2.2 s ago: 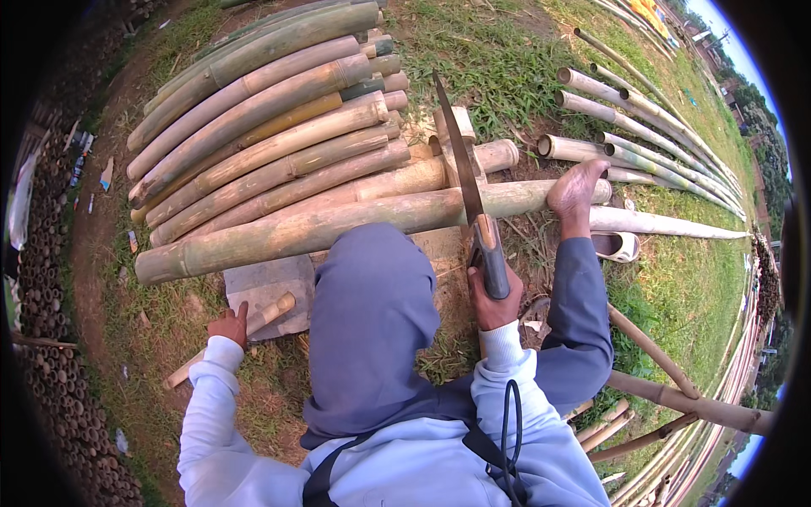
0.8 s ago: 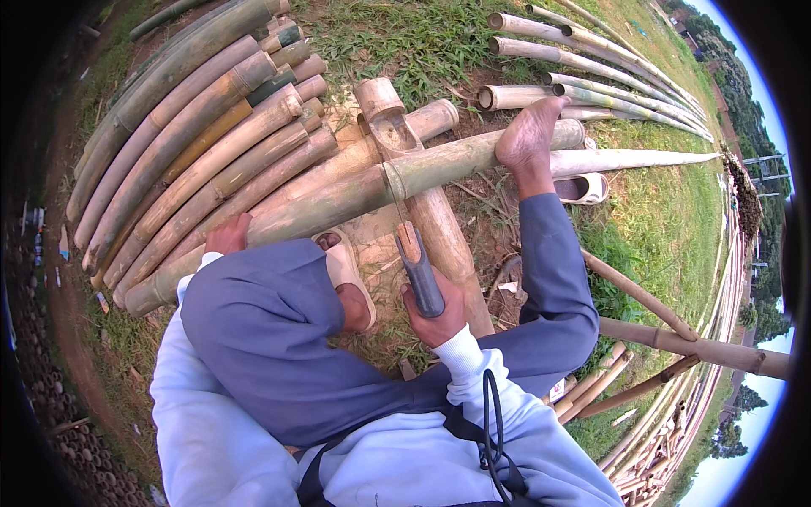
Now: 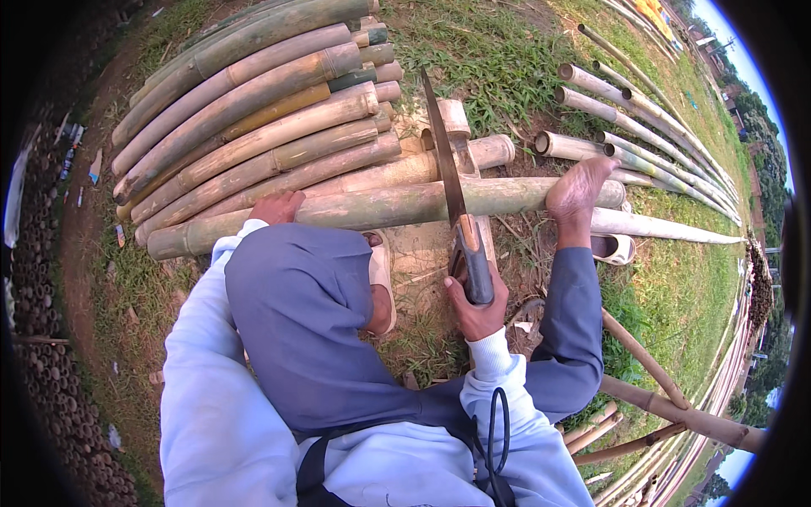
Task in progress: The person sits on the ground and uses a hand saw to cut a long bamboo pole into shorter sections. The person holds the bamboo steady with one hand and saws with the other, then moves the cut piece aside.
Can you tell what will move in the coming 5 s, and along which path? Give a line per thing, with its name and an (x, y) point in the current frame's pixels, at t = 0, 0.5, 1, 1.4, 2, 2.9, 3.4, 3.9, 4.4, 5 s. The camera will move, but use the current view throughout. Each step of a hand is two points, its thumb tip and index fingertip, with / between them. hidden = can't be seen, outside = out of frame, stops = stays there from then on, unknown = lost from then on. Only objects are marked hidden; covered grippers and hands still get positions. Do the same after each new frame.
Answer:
hand saw: (457, 209) (464, 203) (453, 207) (453, 202) (467, 303) (462, 209) (465, 265) (469, 295) (464, 204) (458, 214)
long green bamboo pole: (393, 207) (394, 202) (378, 214) (370, 212) (392, 210) (412, 202) (408, 208) (408, 206) (412, 196) (413, 203)
left hand: (298, 219)/(298, 199) (307, 212)/(311, 184) (302, 229)/(307, 205) (307, 222)/(310, 198) (301, 230)/(296, 205) (299, 218)/(304, 196) (298, 236)/(298, 199) (296, 240)/(297, 201) (305, 202)/(303, 173) (303, 216)/(300, 197)
right hand: (449, 277)/(461, 274) (454, 276)/(464, 266) (451, 276)/(458, 268) (451, 277)/(459, 272) (469, 404)/(476, 390) (457, 275)/(465, 278) (467, 354)/(472, 335) (472, 393)/(479, 378) (451, 285)/(461, 269) (451, 295)/(460, 279)

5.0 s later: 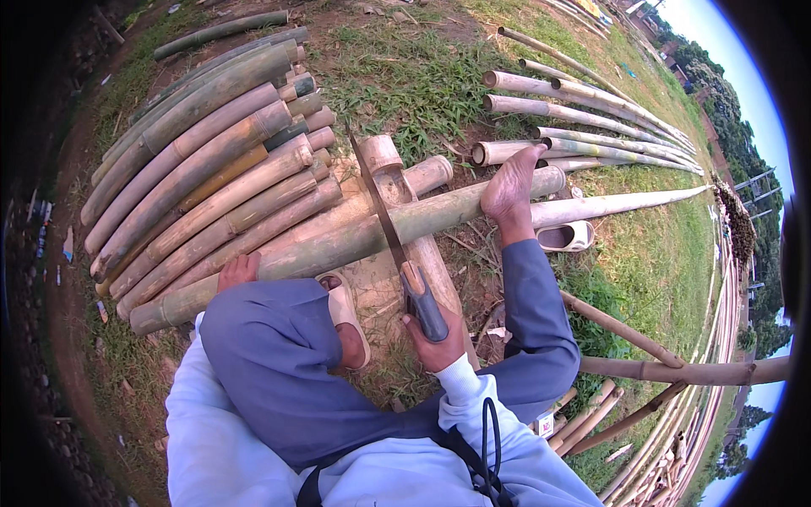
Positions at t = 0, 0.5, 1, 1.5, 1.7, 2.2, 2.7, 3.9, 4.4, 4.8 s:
hand saw: (394, 243) (423, 314) (424, 323) (405, 278) (421, 320) (388, 229) (389, 237) (394, 237) (400, 264) (421, 303)
right hand: (404, 318)/(410, 302) (444, 405)/(449, 383) (454, 426)/(457, 408) (418, 353)/(423, 340) (450, 417)/(454, 400) (401, 308)/(406, 289) (394, 315)/(400, 299) (403, 302)/(410, 296) (418, 329)/(421, 317) (448, 398)/(450, 379)

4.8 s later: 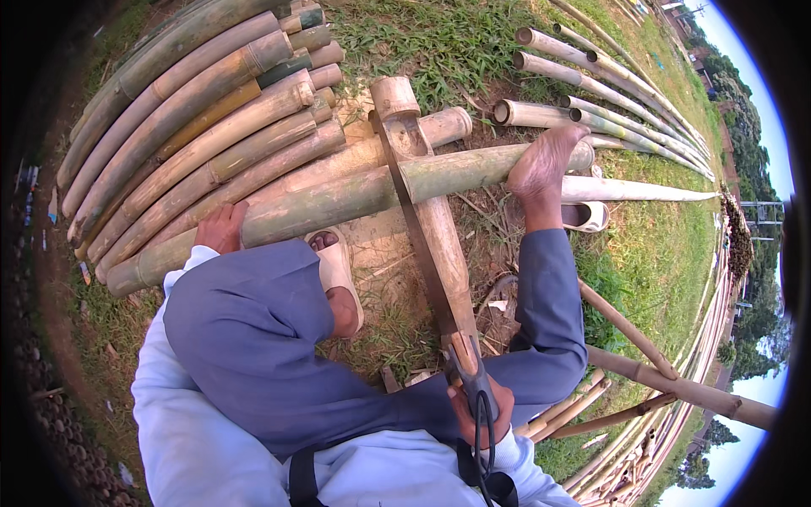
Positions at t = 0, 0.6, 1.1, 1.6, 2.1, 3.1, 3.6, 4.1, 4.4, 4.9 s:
hand saw: (433, 279) (431, 289) (422, 248) (403, 173) (413, 212) (430, 292) (415, 238) (402, 176) (403, 191) (403, 204)
left hand: (245, 232)/(241, 207) (239, 234)/(238, 207) (242, 235)/(239, 202) (242, 226)/(243, 203) (245, 230)/(242, 203) (243, 237)/(232, 204) (242, 228)/(234, 200) (250, 240)/(240, 200) (246, 217)/(241, 204) (220, 248)/(214, 235)
right hand: (452, 389)/(457, 370) (454, 402)/(459, 383) (434, 348)/(440, 332) (409, 260)/(419, 256) (425, 299)/(429, 287) (451, 407)/(456, 395) (422, 324)/(429, 314) (419, 257)/(427, 257) (400, 271)/(407, 263) (400, 282)/(409, 269)

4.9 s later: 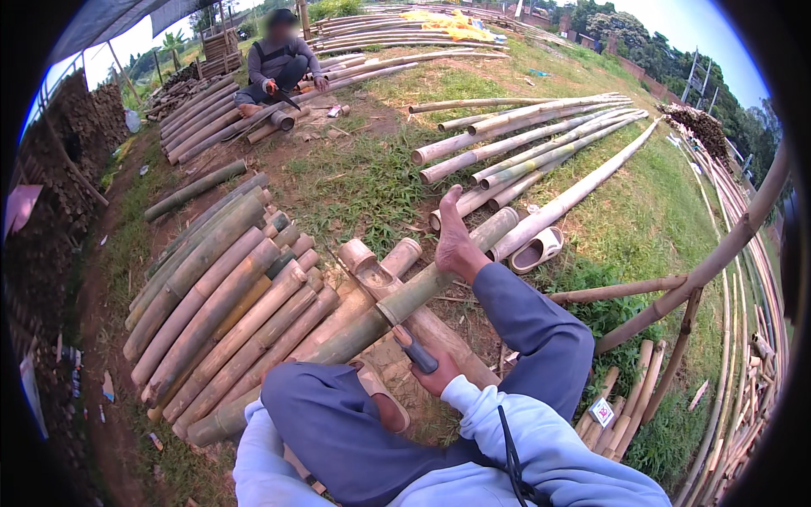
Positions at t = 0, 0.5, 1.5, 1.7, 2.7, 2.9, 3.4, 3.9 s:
hand saw: (387, 317) (386, 320) (421, 356) (384, 313) (388, 319) (388, 322) (388, 331) (388, 323)
long green bamboo pole: (365, 327) (365, 332) (373, 340) (371, 333) (362, 342) (365, 338) (373, 354) (375, 340)
left hand: (279, 400)/(272, 392) (279, 404)/(272, 395) (296, 386)/(290, 375) (298, 381)/(291, 369) (304, 385)/(293, 373) (301, 386)/(290, 375) (305, 398)/(293, 384) (303, 389)/(292, 377)
right hand: (410, 366)/(414, 357) (406, 369)/(409, 360) (463, 419)/(460, 401) (406, 357)/(413, 353) (413, 372)/(423, 367) (405, 371)/(417, 366) (408, 379)/(416, 372) (407, 371)/(417, 366)

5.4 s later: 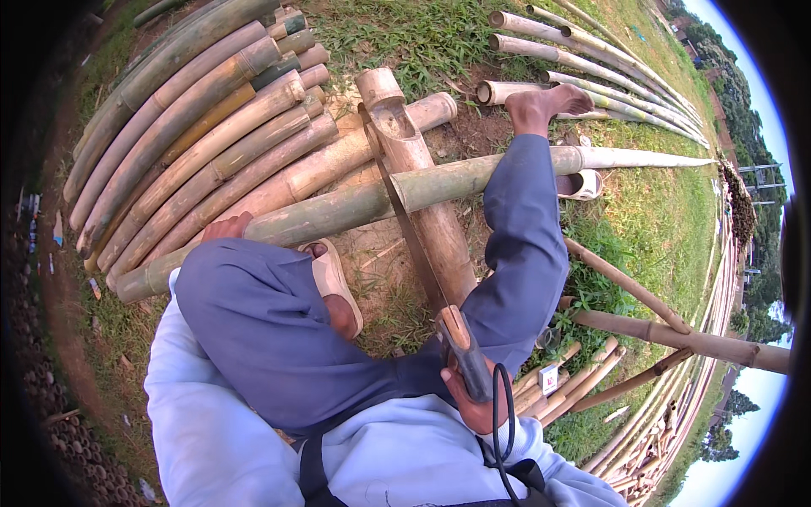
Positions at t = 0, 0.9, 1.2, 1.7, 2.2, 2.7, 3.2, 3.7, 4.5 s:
hand saw: (422, 264) (401, 201) (398, 203) (405, 219) (404, 185) (401, 193) (414, 198) (397, 193) (399, 224)
long green bamboo pole: (356, 207) (357, 192) (365, 189) (363, 205) (349, 180) (362, 182) (339, 201) (337, 196) (362, 214)
left hand: (254, 239)/(248, 220) (245, 228)/(239, 213) (243, 231)/(237, 216) (244, 237)/(240, 222) (249, 211)/(245, 195) (259, 226)/(249, 203) (268, 230)/(262, 208) (265, 239)/(255, 214) (282, 194)/(279, 170)
right hand: (443, 372)/(452, 355) (408, 274)/(418, 270) (403, 278)/(414, 273) (419, 298)/(427, 291) (416, 264)/(422, 253) (408, 272)/(414, 260) (431, 279)/(440, 285) (413, 261)/(425, 265) (410, 299)/(420, 287)

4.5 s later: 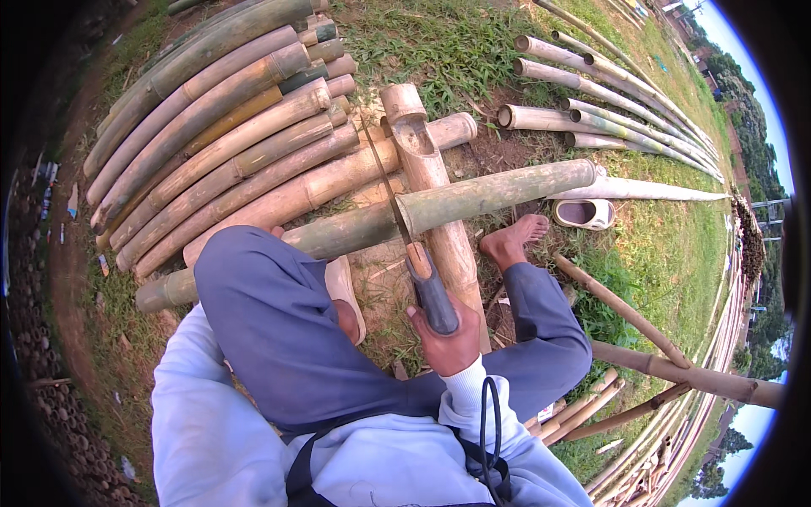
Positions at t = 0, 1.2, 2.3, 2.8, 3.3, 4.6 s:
hand saw: (407, 236) (432, 272) (419, 272) (421, 268) (412, 238) (418, 246)
long green bamboo pole: (371, 224) (366, 200) (363, 195) stops
left hand: (295, 198)/(294, 174) (277, 235)/(268, 218) (273, 232)/(271, 204) (278, 238)/(275, 202) (276, 239)/(273, 200) (361, 218)/(350, 186)
right hand: (411, 310)/(422, 299) (448, 371)/(457, 360) (432, 366)/(438, 359) (435, 371)/(439, 357) (428, 338)/(431, 329) (429, 340)/(437, 342)

